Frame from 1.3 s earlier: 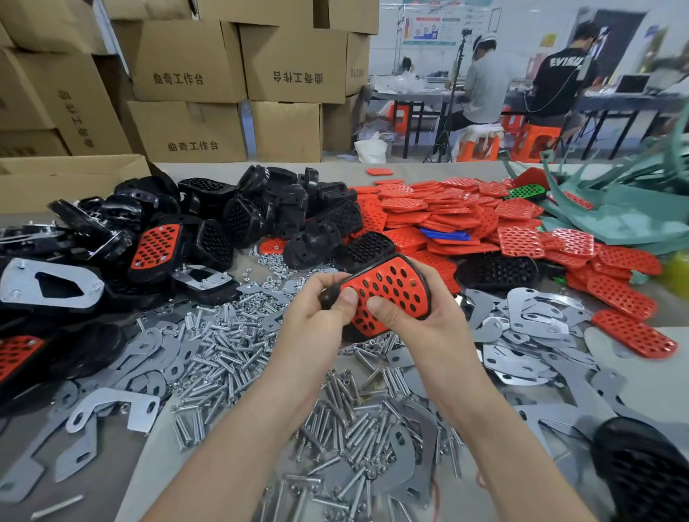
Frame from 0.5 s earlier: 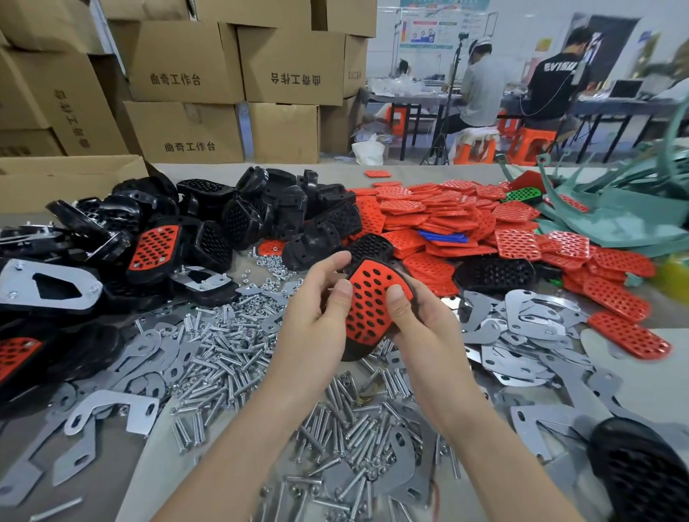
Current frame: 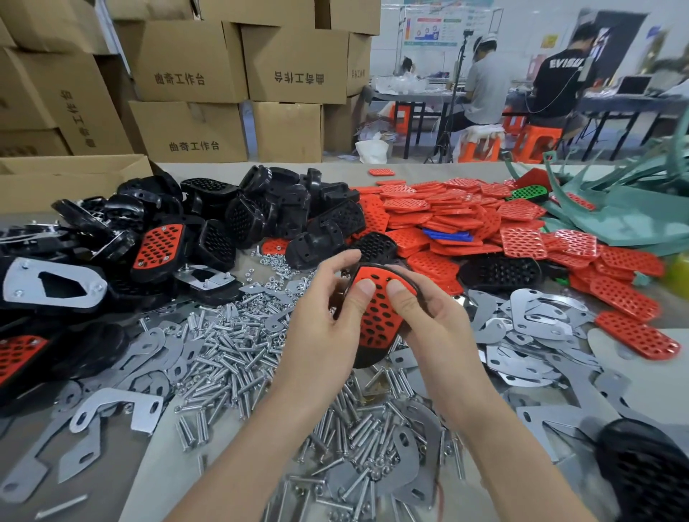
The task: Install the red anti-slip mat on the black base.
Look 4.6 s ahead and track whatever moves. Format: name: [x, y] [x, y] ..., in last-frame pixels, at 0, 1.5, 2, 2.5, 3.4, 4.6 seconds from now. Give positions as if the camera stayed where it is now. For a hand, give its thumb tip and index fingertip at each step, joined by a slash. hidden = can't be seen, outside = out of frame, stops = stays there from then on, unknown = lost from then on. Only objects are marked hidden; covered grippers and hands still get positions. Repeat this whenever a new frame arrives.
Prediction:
black plastic base: [377, 313] [373, 324] [370, 323] [377, 327] [375, 291] [376, 321]
red perforated anti-slip mat: [379, 307] [374, 324] [374, 325] [378, 321] [376, 281] [376, 308]
left hand: [367, 279]/[369, 254] [375, 289]/[376, 277] [361, 286]/[370, 285] [356, 271]/[381, 286] [363, 285]/[370, 285] [357, 265]/[387, 297]
right hand: [392, 282]/[377, 270] [390, 287]/[366, 281] [385, 292]/[366, 283] [394, 280]/[372, 289] [383, 297]/[372, 288] [399, 274]/[380, 314]

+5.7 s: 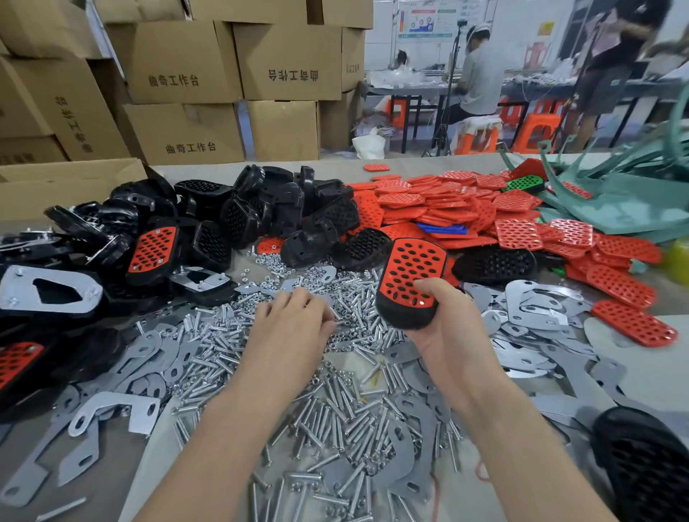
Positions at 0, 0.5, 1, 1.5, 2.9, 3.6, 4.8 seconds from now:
black plastic base: [412, 283] [378, 296] [371, 295] [369, 302] [417, 276] [391, 274] [378, 286]
red perforated anti-slip mat: [413, 273] [375, 290] [367, 295] [366, 299] [418, 267] [390, 266] [374, 279]
silver screw: hidden [353, 273] [345, 274] [344, 279] [429, 242] [394, 235] [369, 250]
silver screw: hidden hidden hidden hidden hidden [362, 293] [359, 308]
left hand: [337, 314]/[332, 312] [348, 279]/[349, 278] [341, 275]/[344, 280] [347, 281]/[347, 263] [369, 349]/[366, 344] [356, 302]/[361, 305] [356, 306]/[355, 312]
right hand: [408, 285]/[403, 267] [369, 295]/[364, 288] [364, 301]/[377, 308] [362, 305]/[372, 315] [405, 286]/[403, 264] [378, 302]/[380, 265] [372, 312]/[369, 280]

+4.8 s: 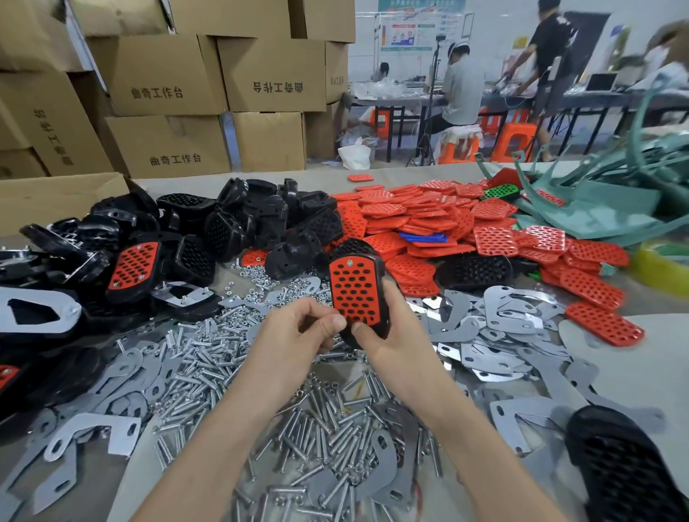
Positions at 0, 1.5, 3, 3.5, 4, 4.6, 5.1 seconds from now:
black plastic base: [360, 296] [385, 278] [348, 286] [350, 280] [351, 276] [338, 275] [367, 262]
red perforated anti-slip mat: [355, 290] [387, 269] [344, 281] [344, 275] [346, 269] [334, 269] [366, 253]
silver screw: [350, 262] [397, 246] [343, 256] [343, 248] [346, 241] [332, 239] [373, 228]
silver screw: [341, 319] [366, 282] hidden hidden hidden hidden [341, 272]
silver screw: hidden hidden [352, 311] [351, 304] [348, 300] [342, 302] [367, 277]
left hand: [339, 316]/[338, 322] [343, 348]/[340, 345] [347, 314]/[355, 307] [348, 306]/[354, 303] [337, 295]/[345, 292] [342, 296]/[339, 303] [364, 316]/[367, 274]
right hand: [355, 322]/[350, 291] [385, 302]/[372, 271] [350, 336]/[335, 277] [353, 331]/[341, 267] [343, 321]/[336, 270] [339, 319]/[338, 262] [367, 294]/[365, 247]

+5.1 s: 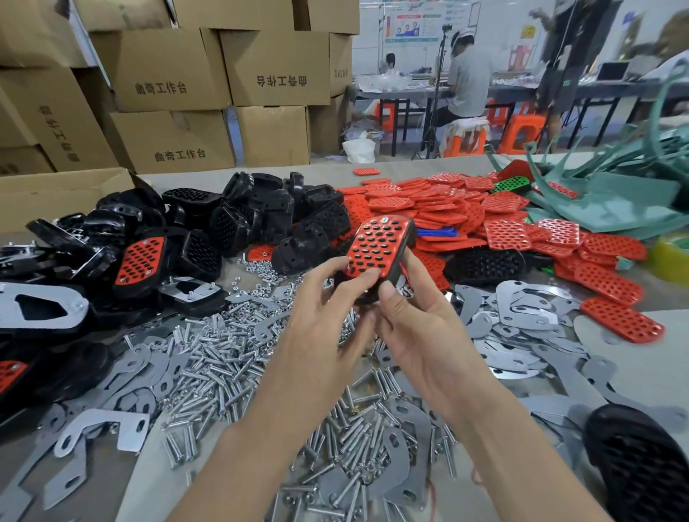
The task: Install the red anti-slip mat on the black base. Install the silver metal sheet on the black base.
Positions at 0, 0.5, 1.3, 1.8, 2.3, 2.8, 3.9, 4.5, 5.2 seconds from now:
black plastic base: [378, 256] [337, 250] [383, 282] [422, 282] [447, 268] [416, 278] [389, 281] stops
silver L-shaped metal sheet: hidden hidden [396, 356] [396, 356] [403, 332] [338, 250] [366, 272] stops
silver screw: [384, 221] [372, 226] [403, 247] [447, 255] [481, 245] [441, 250] [398, 249] [402, 254] [396, 251]
silver screw: [351, 267] [339, 281] [384, 305] [423, 300] [447, 290] [412, 295] [378, 310] stops
silver screw: [378, 271] [316, 254] [354, 285] [397, 275] [426, 261] [389, 272] [352, 293] stops
left hand: [375, 311]/[378, 268] [303, 270]/[315, 249] [353, 296]/[344, 287] [361, 322]/[368, 314] [406, 352]/[397, 343] [338, 289]/[344, 287] [368, 310]/[374, 316] [364, 311]/[365, 320] [371, 313]/[370, 317]
right hand: [378, 290]/[376, 241] [379, 278]/[361, 281] [423, 263]/[377, 267] [421, 281]/[412, 264] [449, 267]/[446, 246] [415, 285]/[414, 250] [381, 291]/[374, 260] [377, 294]/[373, 270] [380, 290]/[377, 262]

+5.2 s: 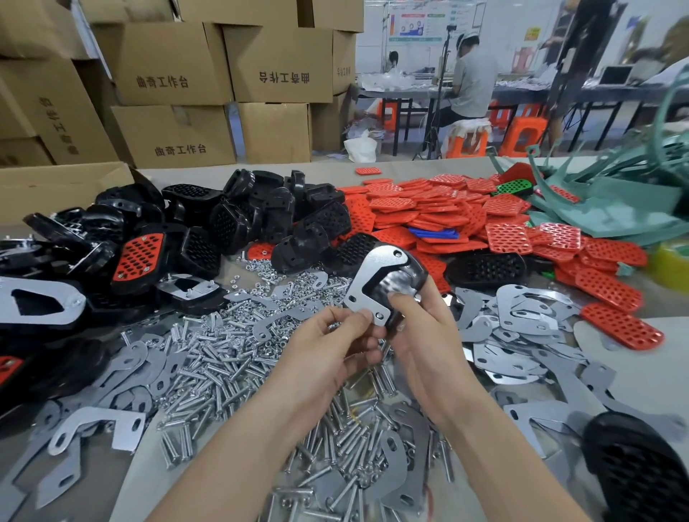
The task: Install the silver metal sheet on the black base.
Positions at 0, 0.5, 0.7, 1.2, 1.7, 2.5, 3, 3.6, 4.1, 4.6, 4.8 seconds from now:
black plastic base: [392, 285] [395, 290] [404, 294] [406, 296] [406, 295] [405, 297] [403, 297] [397, 300] stops
silver L-shaped metal sheet: [367, 277] [370, 282] [378, 286] [383, 288] [382, 287] [385, 287] [380, 286] [374, 289] stops
silver screw: [397, 253] [403, 258] [413, 263] [415, 267] [415, 263] stops
silver screw: [380, 315] [382, 320] [394, 326] [400, 330] [398, 324] [400, 327] [393, 323] [385, 324] stops
silver screw: [353, 298] [355, 303] [365, 308] [370, 314] [369, 309] [372, 312] [365, 304] [364, 303] [363, 302] stops
left hand: [371, 315]/[370, 319] [373, 321]/[371, 327] [385, 328]/[379, 334] [390, 330]/[383, 337] [384, 318]/[389, 333] [385, 319]/[387, 345] [377, 312]/[376, 332] [365, 311]/[374, 324] [364, 310]/[368, 311] [358, 305]/[360, 309] [360, 308]/[360, 308]
right hand: [381, 292]/[378, 264] [388, 278]/[385, 274] [402, 280]/[399, 278] [406, 285]/[403, 286] [406, 279]/[404, 280] [404, 279]/[400, 276] [402, 278]/[398, 271] [397, 282]/[393, 276] [400, 280]/[399, 275] [388, 292]/[393, 279] [389, 292]/[393, 279]

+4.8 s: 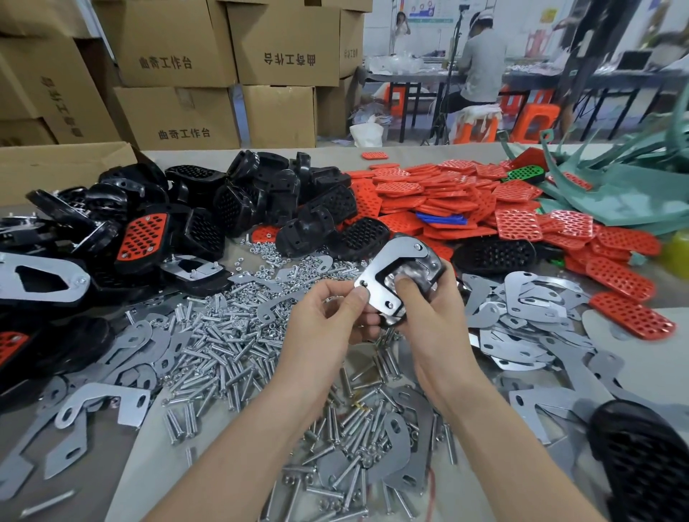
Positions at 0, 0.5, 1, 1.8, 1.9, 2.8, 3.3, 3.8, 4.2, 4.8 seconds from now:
black plastic base: [404, 280] [402, 281] [398, 288] [398, 294] [397, 295] [396, 291] [395, 291] [402, 286] [403, 284] [401, 290]
silver screw: [389, 305] [388, 306] [387, 311] [392, 314] [392, 316] [394, 312] [397, 311] [403, 308] [402, 307] [402, 315]
silver screw: [364, 283] [362, 284] [363, 289] [364, 296] [363, 298] [367, 292] [369, 292] [374, 287] [374, 285] [373, 296]
left hand: [365, 292]/[365, 292] [365, 293]/[363, 291] [363, 296]/[360, 302] [361, 306]/[371, 288] [357, 305]/[369, 291] [365, 292]/[356, 287] [366, 292]/[365, 279] [372, 289]/[377, 271] [372, 288]/[377, 274] [365, 297]/[373, 285]
right hand: [396, 276]/[400, 262] [395, 278]/[401, 261] [388, 284]/[389, 268] [391, 283]/[392, 270] [390, 286]/[392, 271] [393, 285]/[391, 265] [394, 284]/[387, 261] [399, 278]/[398, 255] [399, 277]/[399, 255] [398, 283]/[398, 262]

